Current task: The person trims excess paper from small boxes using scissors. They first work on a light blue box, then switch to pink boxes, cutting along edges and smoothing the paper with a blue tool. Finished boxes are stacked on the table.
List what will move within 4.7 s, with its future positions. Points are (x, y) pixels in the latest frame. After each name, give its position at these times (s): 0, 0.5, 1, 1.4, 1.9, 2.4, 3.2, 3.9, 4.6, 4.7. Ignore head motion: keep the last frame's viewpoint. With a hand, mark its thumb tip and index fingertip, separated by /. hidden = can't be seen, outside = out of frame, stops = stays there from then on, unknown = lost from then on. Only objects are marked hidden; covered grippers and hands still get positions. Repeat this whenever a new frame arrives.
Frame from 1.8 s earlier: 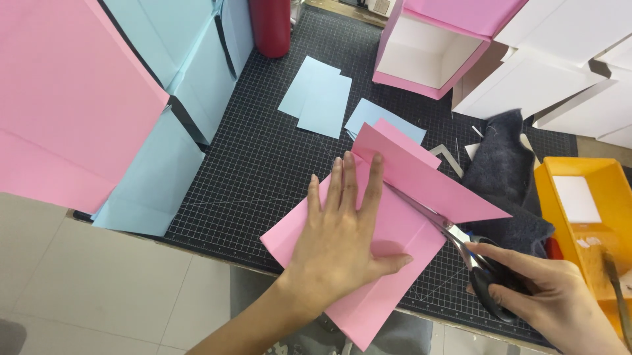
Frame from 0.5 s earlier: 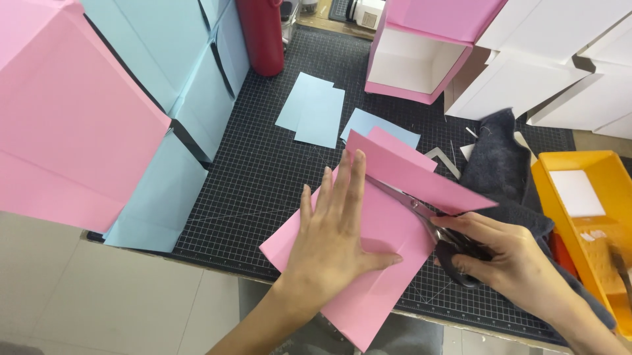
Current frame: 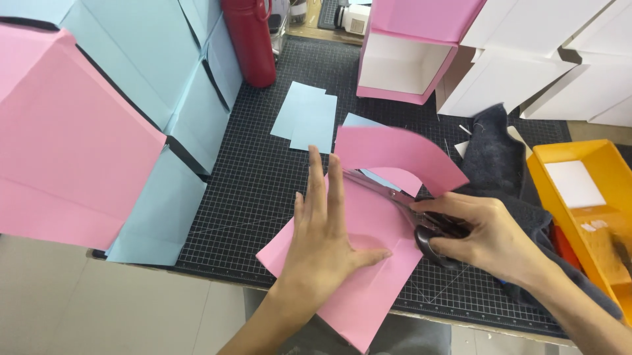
black-handled scissors: (403, 201) (405, 196) (461, 203) (447, 236) (447, 236) (447, 236) (447, 236) (447, 236) (443, 240) (450, 242)
pink paper-covered box: (341, 254) (343, 254) (345, 249) (329, 203) (328, 197) (336, 203) (335, 204) (324, 220) (339, 240) (339, 240)
blue plastic squeegee: hidden hidden hidden (473, 234) (456, 229) (421, 202) (370, 240) (453, 171) (473, 251) (473, 251)
left hand: (391, 260)/(334, 158) (391, 258)/(333, 158) (381, 304)/(364, 206) (283, 247)/(360, 228) (350, 270)/(310, 239) (358, 267)/(366, 261) (372, 265)/(371, 272) (386, 266)/(385, 259) outside/(442, 300) (438, 347)/(465, 302)
right hand: (430, 240)/(411, 207) (426, 236)/(408, 206) (461, 246)/(459, 213) (468, 260)/(467, 247) (433, 247)/(468, 210) (402, 224)/(432, 197) (384, 253)/(369, 220) (446, 186)/(454, 152) (440, 278)/(447, 238) (461, 278)/(460, 241)

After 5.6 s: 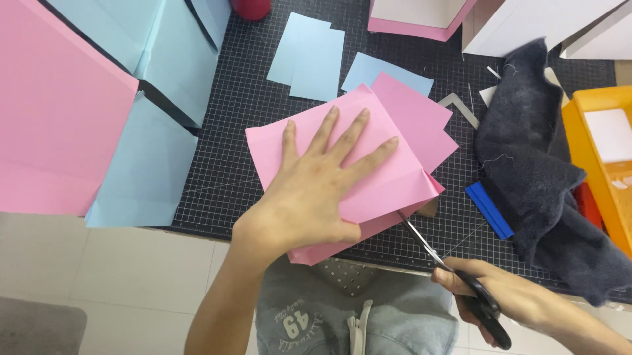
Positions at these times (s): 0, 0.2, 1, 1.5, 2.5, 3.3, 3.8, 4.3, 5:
black-handled scissors: (438, 260) (439, 261) (420, 310) (345, 308) (349, 333) (439, 317) (435, 303) (431, 268) (432, 273)
pink paper-covered box: (341, 173) (340, 171) (346, 168) (349, 167) (343, 166) (319, 144) (365, 182) (358, 160) (359, 154)
left hand: (355, 231)/(395, 141) (350, 230)/(393, 140) (360, 228)/(395, 136) (364, 224)/(395, 128) (352, 205)/(384, 124) (336, 203)/(325, 192) (394, 263)/(448, 231) (356, 206)/(402, 148) (345, 187)/(396, 132)
right hand: (433, 272)/(454, 297) (432, 278)/(454, 295) (437, 330)/(417, 332) (342, 309)/(345, 342) outside outside/(418, 345) (435, 317)/(429, 332) (421, 278)/(437, 298) (415, 289)/(428, 298)

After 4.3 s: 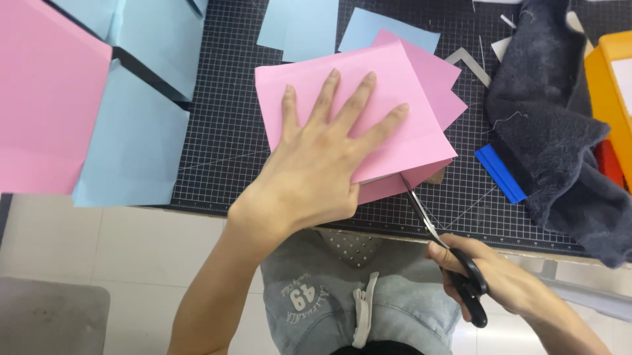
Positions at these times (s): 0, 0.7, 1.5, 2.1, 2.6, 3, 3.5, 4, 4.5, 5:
black-handled scissors: (437, 239) (439, 245) (329, 269) (325, 279) (388, 318) (459, 335) (429, 268) (443, 246) (448, 251) (362, 296)
pink paper-covered box: (353, 123) (353, 116) (352, 121) (352, 122) (369, 122) (362, 184) (351, 163) (333, 133) (334, 130) (340, 132)
left hand: (355, 176)/(403, 108) (342, 155)/(396, 89) (357, 150)/(399, 86) (356, 147)/(398, 85) (371, 120)/(386, 96) (323, 88)/(352, 102) (376, 240)/(411, 160) (348, 172)/(383, 105) (345, 169)/(384, 104) (341, 170)/(384, 103)
right hand: (427, 249)/(444, 269) (421, 261)/(435, 269) (329, 262)/(320, 299) (309, 289)/(324, 309) outside/(383, 335) outside/(458, 326) (431, 298)/(422, 297) (442, 265)/(452, 283) (431, 273)/(445, 282) (376, 312)/(366, 338)

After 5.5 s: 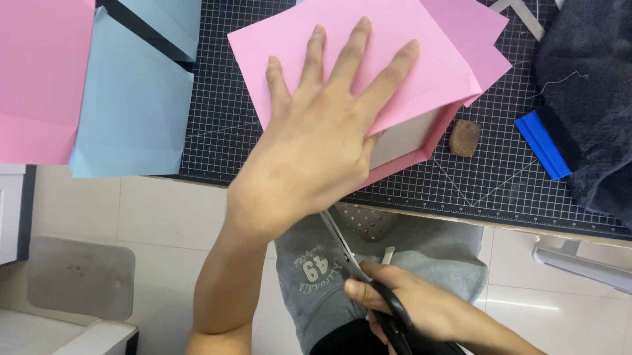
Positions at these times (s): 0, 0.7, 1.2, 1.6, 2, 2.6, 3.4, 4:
black-handled scissors: (357, 269) (418, 274) (480, 266) (445, 258) (440, 209) (441, 209) (324, 223) (326, 223)
pink paper-covered box: (354, 87) (375, 69) (332, 81) (351, 81) (352, 61) (348, 47) (344, 46) (342, 41)
left hand: (367, 127)/(409, 45) (265, 82)/(270, 43) (368, 174)/(349, 157) (402, 170)/(446, 108) (400, 111)/(425, 22) (382, 89)/outside (374, 76)/outside (371, 77)/outside
right hand: (343, 285)/(361, 297) (427, 318)/(404, 296) (512, 304)/(451, 279) (447, 286)/(437, 285) (428, 218)/(447, 243) (419, 226)/(433, 238) (321, 225)/(321, 256) (298, 225)/(314, 248)

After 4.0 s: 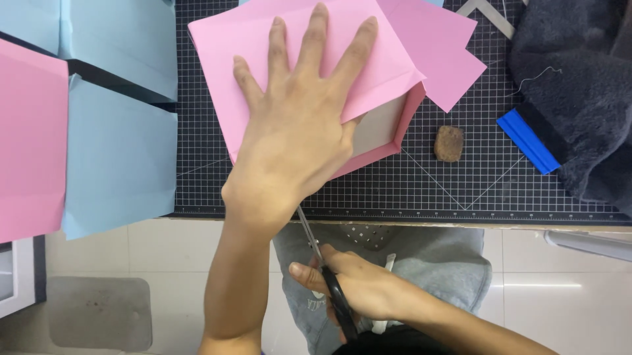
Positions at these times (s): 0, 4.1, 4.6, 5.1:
black-handled scissors: (319, 256) hidden hidden (546, 185)
pink paper-covered box: (308, 84) outside stops
pink paper-covered box: hidden (347, 132) (360, 147) (365, 143)
left hand: (342, 113)/(367, 24) (441, 135)/(444, 138) (482, 277)/(462, 298) (428, 148)/(430, 11)

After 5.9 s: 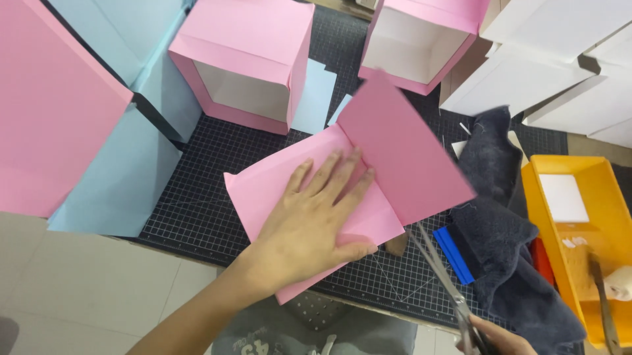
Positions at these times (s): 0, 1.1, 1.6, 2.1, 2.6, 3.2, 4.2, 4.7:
black-handled scissors: hidden (447, 283) (450, 283) (451, 281) (431, 248) (431, 244) (414, 216) (397, 197)
left hand: (375, 248)/(372, 169) (377, 241)/(372, 167) (378, 240)/(373, 168) (378, 241)/(371, 168) (381, 245)/(365, 156) (372, 203)/(327, 139) (377, 216)/(312, 143) (378, 226)/(375, 155)

